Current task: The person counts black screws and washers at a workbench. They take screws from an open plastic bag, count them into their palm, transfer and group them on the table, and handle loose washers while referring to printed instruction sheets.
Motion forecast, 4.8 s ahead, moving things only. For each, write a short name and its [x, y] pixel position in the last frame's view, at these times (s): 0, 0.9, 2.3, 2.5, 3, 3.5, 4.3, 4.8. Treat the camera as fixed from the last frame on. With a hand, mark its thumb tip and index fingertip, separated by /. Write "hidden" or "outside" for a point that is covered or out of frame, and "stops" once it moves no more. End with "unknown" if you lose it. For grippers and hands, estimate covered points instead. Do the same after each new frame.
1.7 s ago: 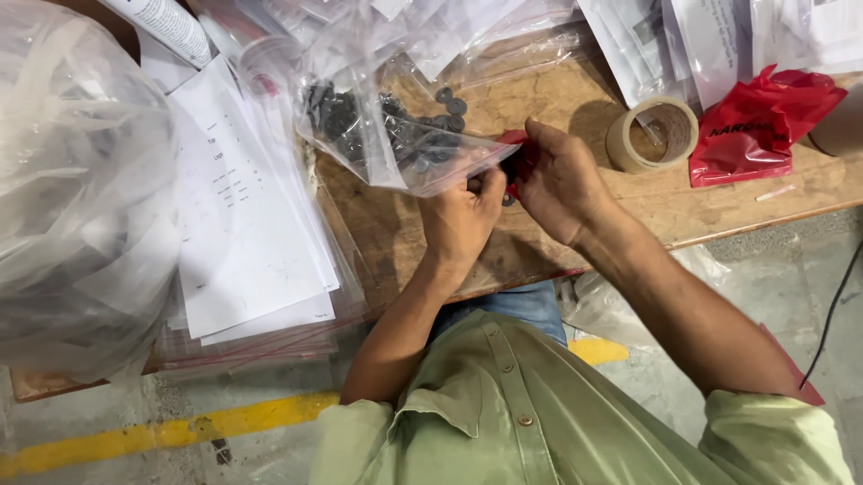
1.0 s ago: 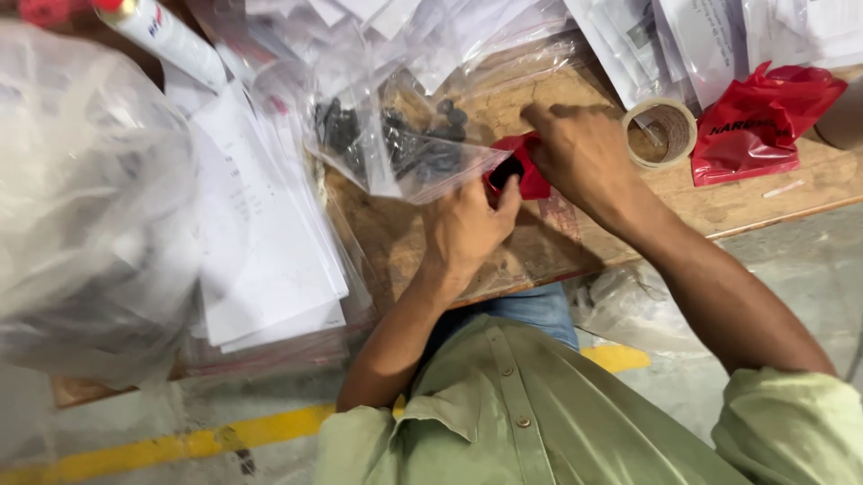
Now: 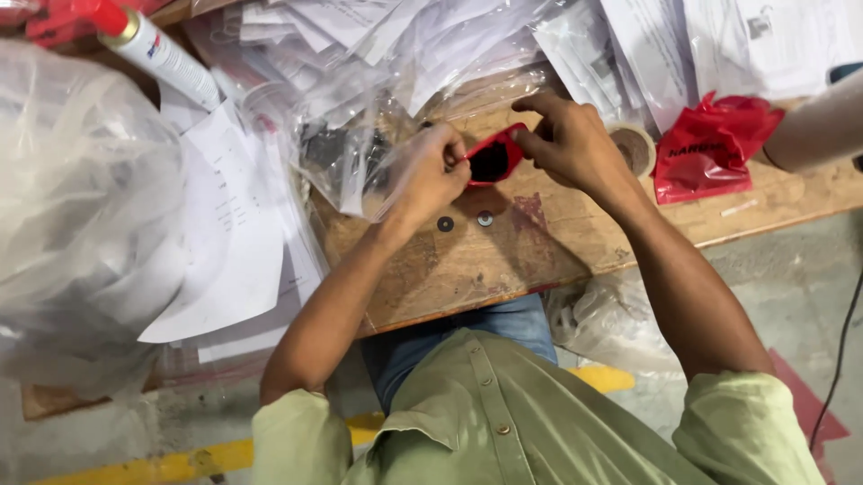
small red plastic pouch: [494, 156] [493, 173] [541, 55] stops
clear zip bag of screws: [353, 151] [351, 143] [372, 147] [372, 147] [372, 147] [372, 147] [408, 128] [398, 117]
left hand: [460, 166]/[459, 157] [461, 176]/[462, 169] [468, 248]/[472, 238] [467, 256]/[470, 246] [443, 254]/[449, 246] [436, 252]/[444, 244] [455, 252]/[463, 246] [451, 233]/[459, 227]
right hand: [520, 131]/[516, 112] [517, 162]/[516, 142] [584, 47]/[595, 12] [607, 150]/[612, 141] [475, 216]/[476, 203] [428, 144]/[407, 142] [369, 138]/[352, 130] [342, 117]/[337, 99]

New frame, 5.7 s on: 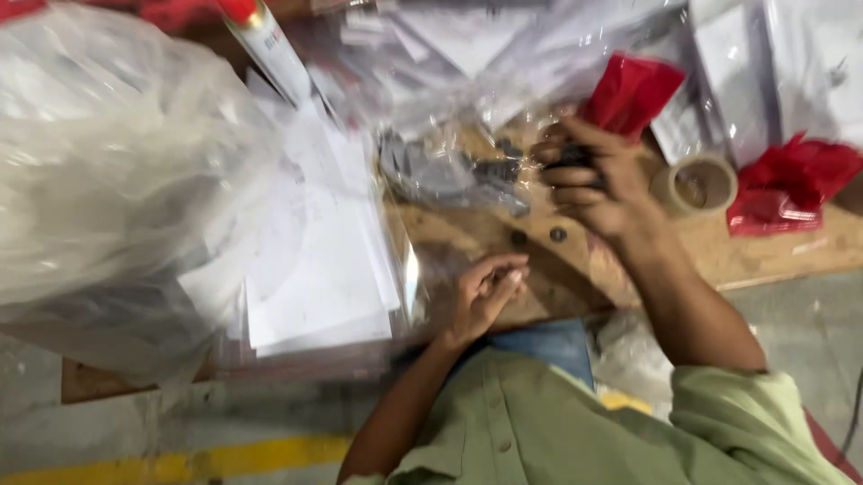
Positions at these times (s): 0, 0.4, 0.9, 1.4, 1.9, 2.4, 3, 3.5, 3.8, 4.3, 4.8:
clear zip bag of screws: [445, 155] [409, 160] [470, 187] [470, 187] [470, 187] [461, 180] [500, 180] [504, 167] [501, 167] [488, 185] [473, 195]
handful of black screws: [572, 158] [590, 250] [584, 238] [579, 226] [574, 216] stops
handful of black screws: hidden hidden hidden hidden hidden hidden hidden [450, 153] [459, 143] [499, 163] [662, 234]
left hand: [517, 273]/[524, 256] [467, 196]/[458, 175] [529, 264]/[527, 244] [510, 280]/[520, 262] [511, 273]/[513, 267] [506, 277]/[510, 265] [503, 277]/[508, 260] [501, 279]/[508, 265] [504, 277]/[509, 265] [511, 278]/[516, 265] [544, 259]/[541, 253]
right hand: [572, 111]/[565, 140] [590, 208]/[584, 227] [575, 193]/[572, 189] [572, 206]/[575, 197] [668, 175]/[647, 164] [453, 178]/[436, 166] [447, 205]/[409, 141] [449, 169]/[433, 154] [432, 140]/[434, 139] [477, 129]/[481, 150] [670, 198]/[661, 214]

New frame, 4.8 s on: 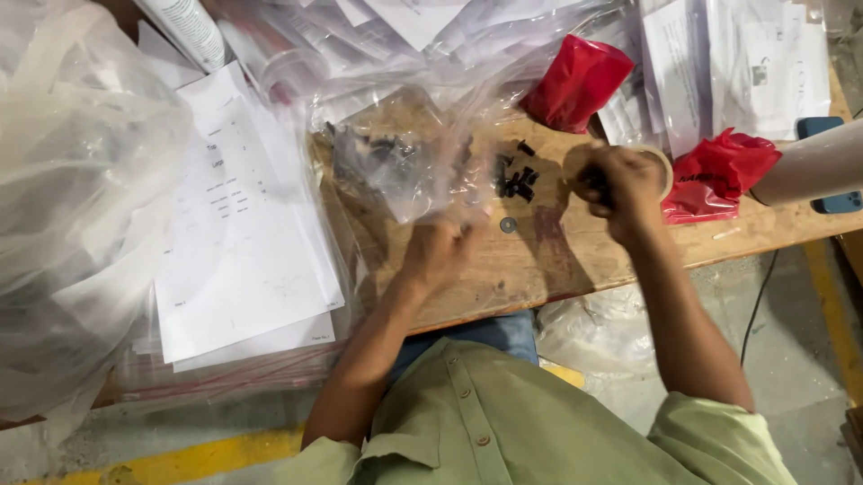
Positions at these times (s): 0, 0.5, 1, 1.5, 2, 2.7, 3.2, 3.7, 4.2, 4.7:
clear zip bag of screws: [405, 155] [401, 138] [380, 128] [366, 141] stops
handful of black screws: [593, 182] [537, 169] [526, 180] stops
left hand: [484, 217]/[481, 212] [450, 187]/[422, 142] [404, 171]/[357, 115] [440, 286]/[457, 252] [483, 246]/[503, 234] [442, 235]/[489, 225] stops
right hand: [598, 145]/[592, 162] [524, 171]/[534, 159] [530, 159]/[531, 153] [573, 161]/[566, 156] [573, 217]/[574, 206] [533, 232]/[538, 226] [542, 205]/[547, 189] [548, 209]/[548, 195] [547, 212]/[550, 200] [536, 220]/[537, 203]

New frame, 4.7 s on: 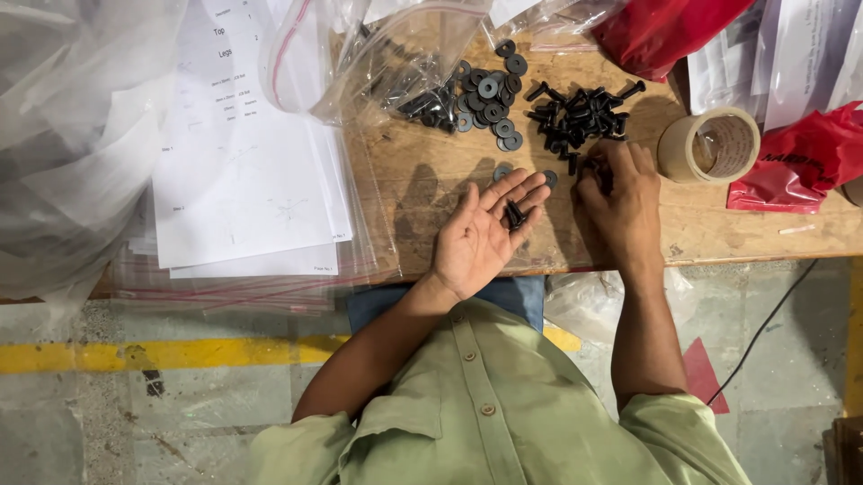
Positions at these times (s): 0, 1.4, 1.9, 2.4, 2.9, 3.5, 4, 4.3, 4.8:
right hand: [588, 174]/[594, 153] [531, 205]/[526, 181] [619, 169]/[622, 153] [600, 140]/[619, 131] [615, 169]/[624, 159] [540, 223]/[546, 208] [521, 241]/[527, 203] [562, 210]/[577, 184] [650, 174]/[664, 156]

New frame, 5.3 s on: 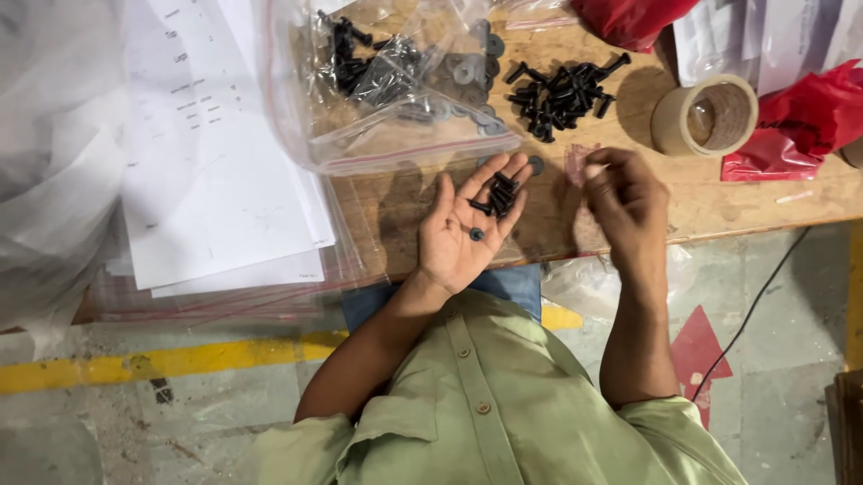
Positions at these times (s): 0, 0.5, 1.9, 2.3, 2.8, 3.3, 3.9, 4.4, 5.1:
left hand: [440, 173]/[504, 156] [446, 172]/[508, 155] [450, 173]/[501, 155] [456, 177]/[502, 156] stops
right hand: [593, 168]/[592, 161] [612, 126]/[619, 112] [546, 175]/[547, 154] [546, 138]/[554, 123] [545, 137]/[554, 108] [537, 155]/[548, 132] [538, 138]/[540, 114] [525, 179]/[529, 163] [543, 151]/[557, 140]

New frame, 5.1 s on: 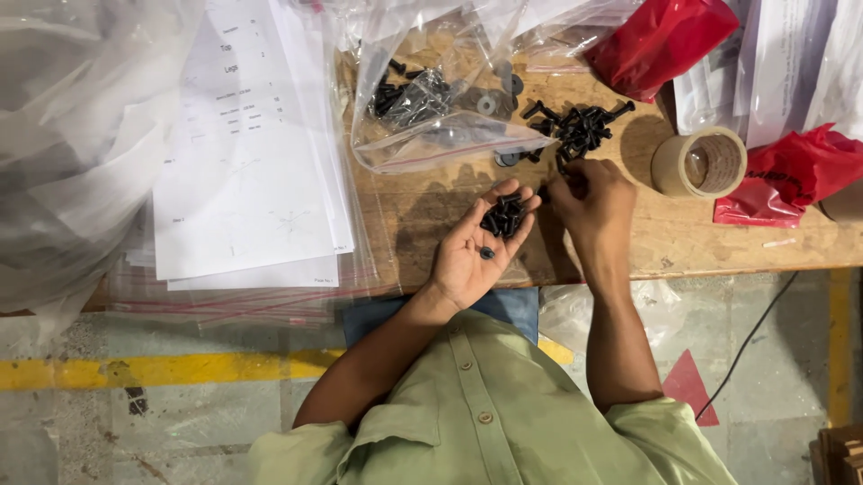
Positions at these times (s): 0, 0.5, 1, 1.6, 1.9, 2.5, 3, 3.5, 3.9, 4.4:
right hand: [554, 176]/[566, 167] [538, 168]/[546, 147] [526, 242]/[513, 213] [533, 167]/[538, 151] [525, 225]/[526, 192] [550, 134]/[556, 122] [549, 151]/[553, 134] [540, 181]/[543, 165] [532, 118]/[534, 103] [506, 240]/[502, 221]

